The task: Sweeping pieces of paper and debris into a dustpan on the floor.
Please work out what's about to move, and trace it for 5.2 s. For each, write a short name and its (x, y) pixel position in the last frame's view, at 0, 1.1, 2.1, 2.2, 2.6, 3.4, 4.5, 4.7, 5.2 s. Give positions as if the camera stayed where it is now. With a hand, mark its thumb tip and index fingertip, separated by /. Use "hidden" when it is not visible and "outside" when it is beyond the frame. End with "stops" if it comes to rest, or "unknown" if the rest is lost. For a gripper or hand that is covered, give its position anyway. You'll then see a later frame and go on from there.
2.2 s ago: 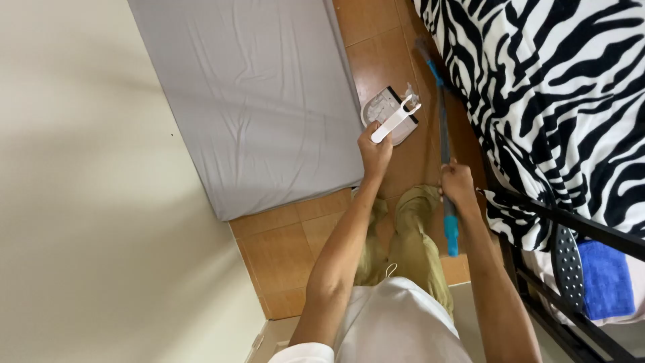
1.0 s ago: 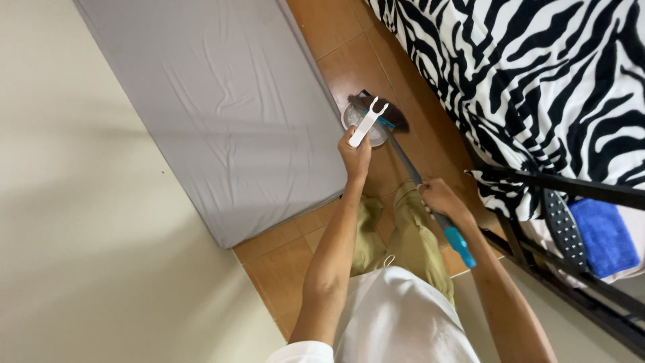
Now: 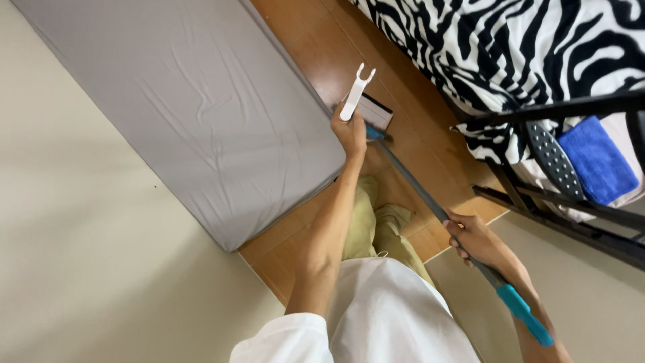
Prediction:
white long-handled dustpan: (365, 109) (345, 66) (347, 95) (346, 97) (346, 98) (336, 81) outside outside outside
gray and teal broom: (421, 192) (407, 104) (394, 141) (394, 149) (389, 126) (384, 85) outside outside outside
left hand: (354, 106)/(356, 112) (332, 78)/(333, 90) (336, 86)/(337, 97) (337, 88)/(339, 94) (338, 90)/(341, 92) (328, 92)/(329, 95) (250, 13)/(261, 18) (256, 6)/(260, 10) outside
right hand: (446, 225)/(441, 213) (401, 118)/(407, 116) (402, 168)/(401, 171) (405, 179)/(401, 181) (389, 152)/(390, 154) (409, 124)/(411, 113) outside outside outside

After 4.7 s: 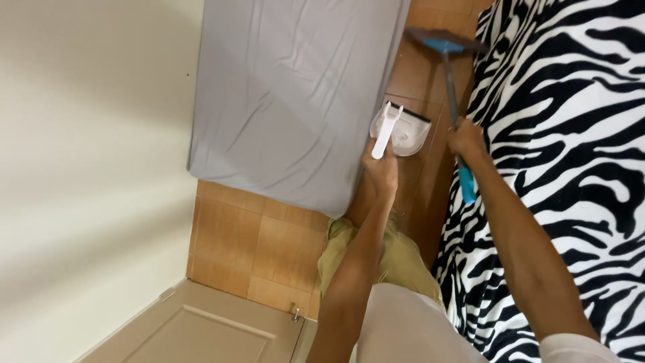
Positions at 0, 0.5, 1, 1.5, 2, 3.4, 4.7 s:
white long-handled dustpan: (397, 129) (410, 136) (409, 153) (407, 158) (412, 158) (434, 20) outside
gray and teal broom: (451, 99) (456, 160) (458, 133) (460, 193) (467, 158) (493, 56) outside
left hand: (387, 137)/(387, 139) (417, 158)/(414, 163) (415, 176)/(410, 170) (424, 179)/(422, 183) (425, 180)/(422, 183) (442, 20)/(444, 24) outside
right hand: (452, 126)/(456, 129) (469, 191)/(467, 184) (463, 161)/(465, 154) (478, 219)/(472, 214) (476, 194)/(476, 187) (498, 97)/(500, 85) outside

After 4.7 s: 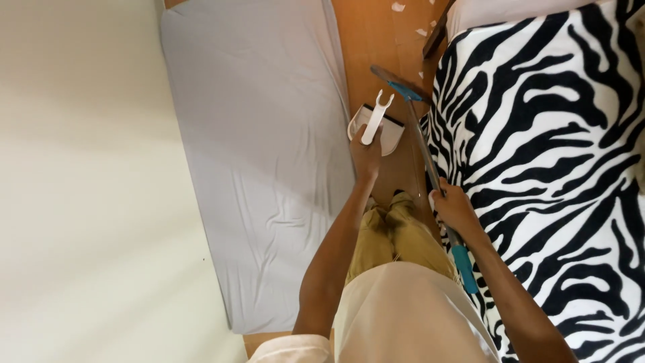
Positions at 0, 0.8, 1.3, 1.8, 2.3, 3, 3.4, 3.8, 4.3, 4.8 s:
white long-handled dustpan: (376, 127) (386, 103) (378, 98) (371, 101) (366, 103) (363, 107) (361, 107) (361, 111) (366, 141) (376, 229)
gray and teal broom: (429, 163) (442, 110) (429, 118) (433, 127) (415, 143) (401, 142) (416, 132) (392, 157) (426, 173) (431, 231)
left hand: (380, 124)/(378, 137) (386, 95)/(384, 92) (377, 94)/(372, 104) (369, 108)/(365, 119) (369, 110)/(364, 119) (366, 112)/(360, 125) (366, 114)/(365, 118) (366, 117)/(362, 127) (364, 159)/(362, 158) (377, 243)/(374, 239)
right hand: (433, 192)/(438, 179) (436, 137)/(433, 144) (428, 143)/(433, 139) (437, 153)/(434, 156) (423, 159)/(423, 156) (406, 153)/(405, 154) (435, 156)/(431, 148) (401, 170)/(402, 169) (438, 193)/(434, 189) (444, 248)/(441, 243)

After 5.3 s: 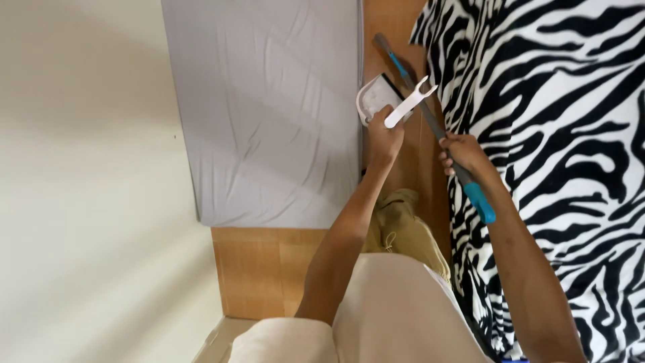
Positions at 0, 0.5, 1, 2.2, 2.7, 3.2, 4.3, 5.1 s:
white long-handled dustpan: (384, 102) (392, 158) (393, 174) (393, 175) (393, 177) (391, 180) (393, 212) (385, 216)
gray and teal broom: (433, 123) (438, 207) (447, 166) (424, 183) (424, 175) (433, 161) (440, 216) (438, 237)
left hand: (400, 116)/(396, 121) (398, 168)/(395, 171) (388, 191)/(385, 195) (389, 191)/(385, 192) (388, 191)/(385, 195) (385, 190)/(383, 188) (401, 234)/(399, 233) (392, 239)/(388, 235)
right hand: (443, 142)/(438, 138) (454, 224)/(448, 220) (454, 191)/(450, 182) (433, 216)/(437, 203) (433, 211)/(438, 196) (435, 186)/(440, 184) (449, 245)/(452, 233) (445, 261)/(445, 248)

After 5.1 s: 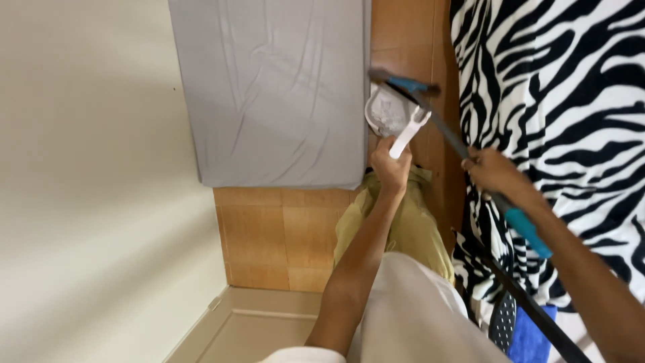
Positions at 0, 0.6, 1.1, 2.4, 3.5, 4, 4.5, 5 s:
white long-handled dustpan: (393, 114) (390, 171) (365, 246) (331, 322) (328, 326) (314, 333) (313, 325) (311, 327)
gray and teal broom: (453, 139) (440, 137) (419, 220) (407, 273) (397, 292) (419, 301) (386, 319) (412, 309)
left hand: (401, 141)/(396, 138) (402, 195)/(400, 196) (372, 261)/(370, 270) (324, 329)/(320, 336) (311, 338)/(308, 338) (297, 336)/(295, 337) (293, 330)/(291, 334) (294, 330)/(293, 332)
right hand: (462, 163)/(462, 154) (447, 162)/(451, 159) (428, 243)/(431, 240) (417, 287)/(421, 288) (405, 306)/(409, 313) (437, 323)/(439, 321) (402, 350)/(406, 344) (431, 329)/(435, 330)

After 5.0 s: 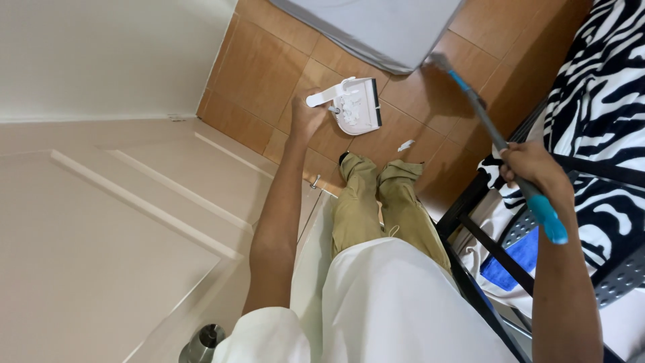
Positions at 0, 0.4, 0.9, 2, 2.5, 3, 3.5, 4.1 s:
white long-handled dustpan: (353, 104) (351, 104) (353, 105) (343, 108) (341, 106) (347, 106) (379, 99) (412, 79)
gray and teal broom: (489, 126) (454, 118) (431, 147) (430, 133) (383, 137) (424, 155) (462, 146) (460, 134)
left hand: (331, 97)/(328, 100) (330, 99)/(325, 104) (333, 100)/(329, 103) (331, 105)/(328, 107) (331, 106)/(326, 109) (334, 107)/(328, 111) (366, 92)/(360, 97) (405, 69)/(399, 68)
right hand: (501, 153)/(498, 161) (446, 144)/(452, 146) (444, 170)/(440, 173) (448, 142)/(451, 151) (398, 142)/(397, 149) (444, 174)/(439, 166) (476, 176)/(473, 175) (447, 150)/(440, 156)

